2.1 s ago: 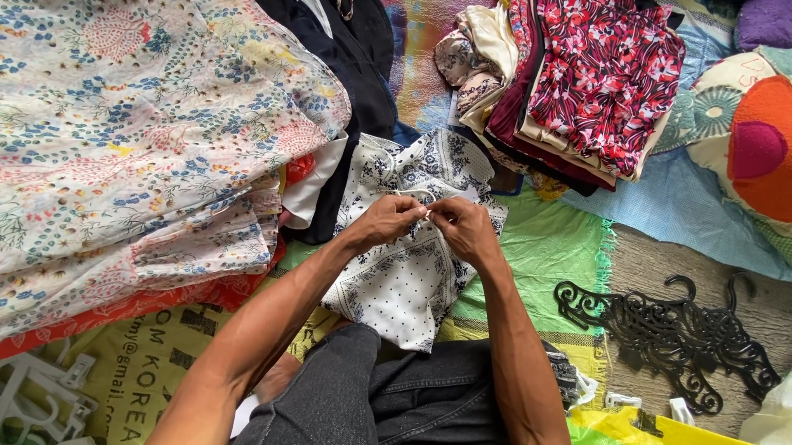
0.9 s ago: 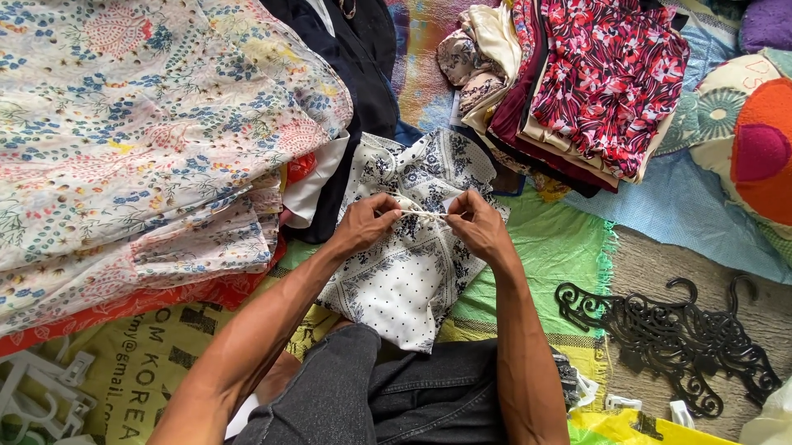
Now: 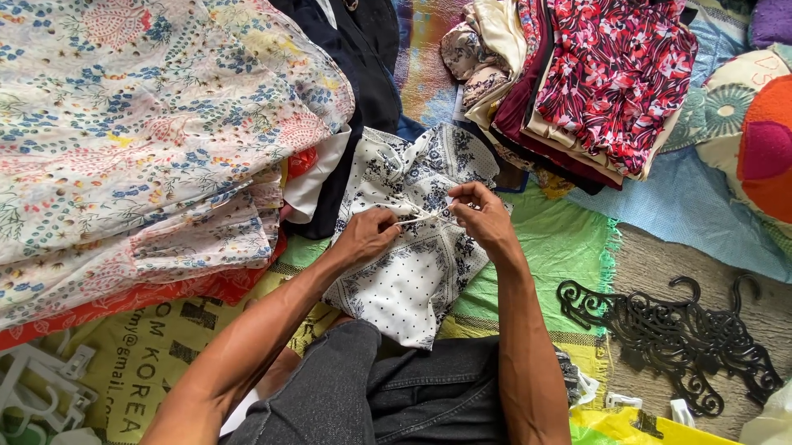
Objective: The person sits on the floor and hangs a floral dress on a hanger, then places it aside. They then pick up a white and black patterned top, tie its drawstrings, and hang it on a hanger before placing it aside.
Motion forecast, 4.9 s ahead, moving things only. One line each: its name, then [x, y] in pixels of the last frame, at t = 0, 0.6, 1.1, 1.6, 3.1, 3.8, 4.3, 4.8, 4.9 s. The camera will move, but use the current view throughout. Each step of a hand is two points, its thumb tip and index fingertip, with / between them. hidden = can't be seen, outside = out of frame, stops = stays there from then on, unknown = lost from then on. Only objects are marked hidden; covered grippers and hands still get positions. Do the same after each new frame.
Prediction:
white and black patterned drawstring garment: [416, 244] [415, 241] [411, 236] [411, 238] [413, 242] [413, 244] [408, 241] [403, 240] [400, 241]
left hand: [399, 227]/[397, 232] [388, 221]/[389, 220] [385, 208]/[388, 204] [379, 163]/[384, 168] [382, 192]/[384, 172] [372, 177]/[378, 175] [367, 183]/[377, 167] [370, 209]/[366, 199] [368, 210]/[365, 200]
right hand: [454, 211]/[452, 194] [449, 219]/[450, 212] [481, 197]/[489, 199] [507, 204]/[504, 201] [510, 243]/[514, 240] [519, 222]/[525, 229] [491, 229]/[500, 239] [603, 272]/[642, 289] [608, 283]/[652, 304]

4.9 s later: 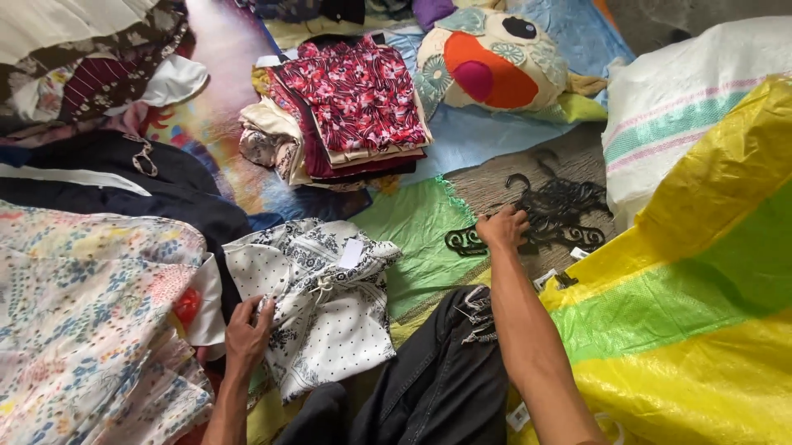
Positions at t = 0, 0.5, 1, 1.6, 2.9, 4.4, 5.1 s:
white and black patterned drawstring garment: [317, 304] [320, 305] [319, 308] [320, 309] [313, 332] [316, 322] [314, 326]
ornate black plastic hanger: [564, 198] [542, 207] [527, 195] [524, 171] [348, 282] [257, 264] [313, 262]
left hand: [271, 302]/[267, 297] [271, 311]/[267, 303] [271, 316]/[267, 307] [272, 317]/[269, 312] [303, 294]/[299, 266] [235, 264]/[233, 248] [281, 275]/[287, 260]
right hand: [476, 217]/[510, 208] [474, 226]/[511, 217] [466, 219]/[517, 215] [482, 188]/[513, 179] [419, 247]/[380, 256] [371, 265]/[348, 256] [385, 243]/[372, 222]

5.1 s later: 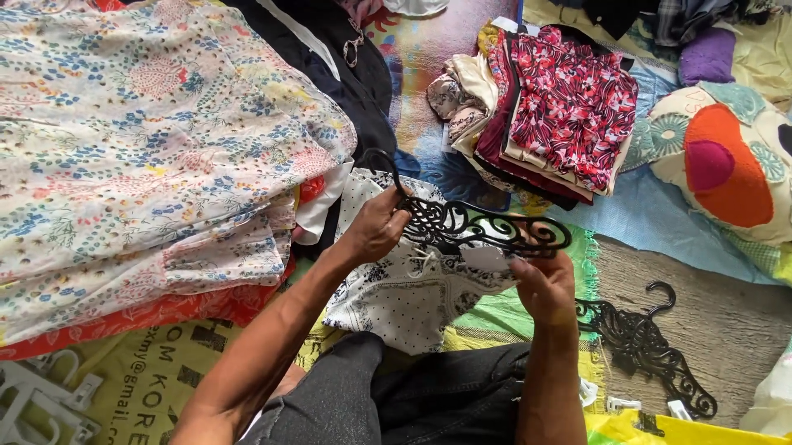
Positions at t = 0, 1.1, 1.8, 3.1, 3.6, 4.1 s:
ornate black plastic hanger: [439, 225] [440, 227] [434, 226] [412, 251] [418, 255] [450, 229]
left hand: [403, 216]/[415, 207] [392, 200]/[393, 201] [399, 223]/[395, 224] [398, 232]/[406, 233] [425, 233]/[431, 231] [391, 217]/[409, 214]
right hand: [517, 256]/[518, 229] [498, 246]/[501, 237] [522, 231]/[535, 216] [507, 241]/[501, 240] [469, 268]/[466, 261] [498, 258]/[498, 249]

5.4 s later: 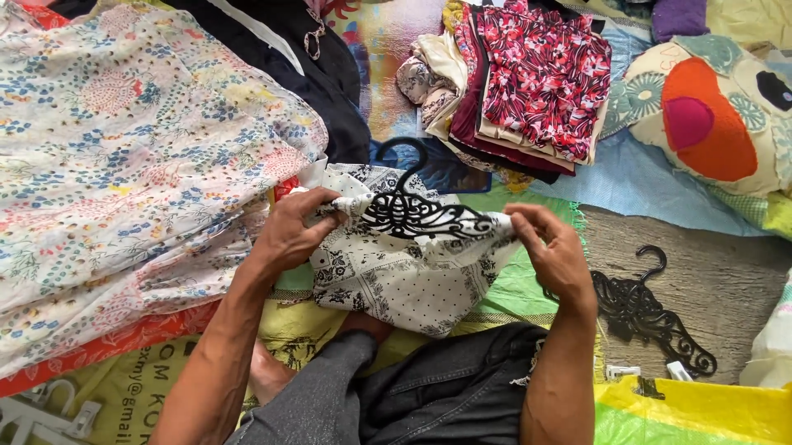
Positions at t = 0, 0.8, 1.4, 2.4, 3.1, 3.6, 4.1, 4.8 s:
ornate black plastic hanger: [408, 215] [404, 217] [421, 218] [408, 228] [425, 228] [444, 216] [436, 215] [423, 202]
left hand: [343, 218]/[345, 208] [335, 217]/[341, 202] [316, 188]/[322, 176] [318, 174]/[329, 177] [327, 182]/[336, 185] [333, 220]/[342, 215] [334, 223]/[339, 198] [319, 211]/[322, 202]
right hand: [511, 220]/[507, 213] [497, 236]/[500, 222] [505, 231]/[507, 227] [487, 249]/[486, 243] [490, 232]/[494, 222] [520, 223]/[527, 218] [518, 217]/[526, 216] [529, 215]/[531, 205]

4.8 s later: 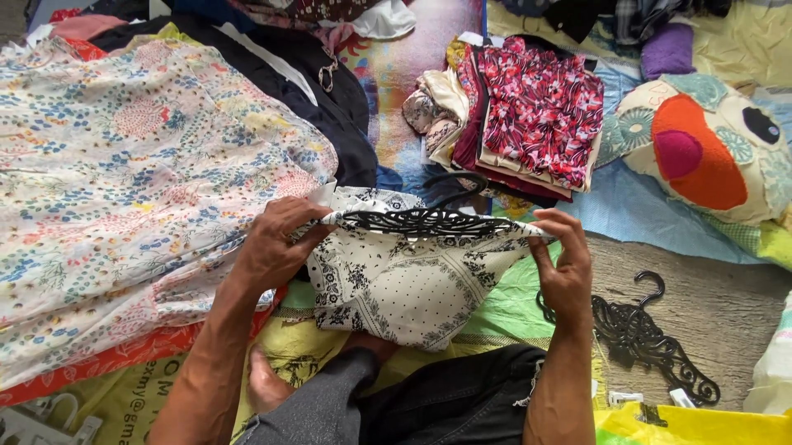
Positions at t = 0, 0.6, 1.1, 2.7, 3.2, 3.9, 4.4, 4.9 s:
white and black patterned drawstring garment: [408, 272] [414, 288] [371, 211] [3, 191] [1, 206] [222, 129] stops
ornate black plastic hanger: [427, 222] [421, 249] [332, 132] outside outside hidden hidden hidden
left hand: [329, 229]/[332, 221] [350, 280]/[363, 260] [277, 215]/[287, 192] outside outside [414, 325]/[438, 304] [429, 326]/[432, 323] [428, 323]/[429, 318]
right hand: [528, 237]/[529, 227] [512, 241]/[509, 233] [497, 234]/[519, 208] unknown

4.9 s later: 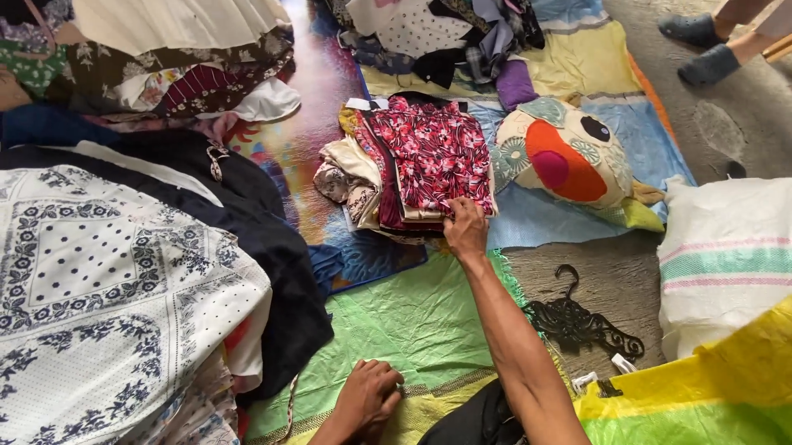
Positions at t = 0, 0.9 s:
red and pink floral garment: [436, 155] [442, 181]
right hand: [448, 219]/[449, 199] [466, 232]/[461, 222]

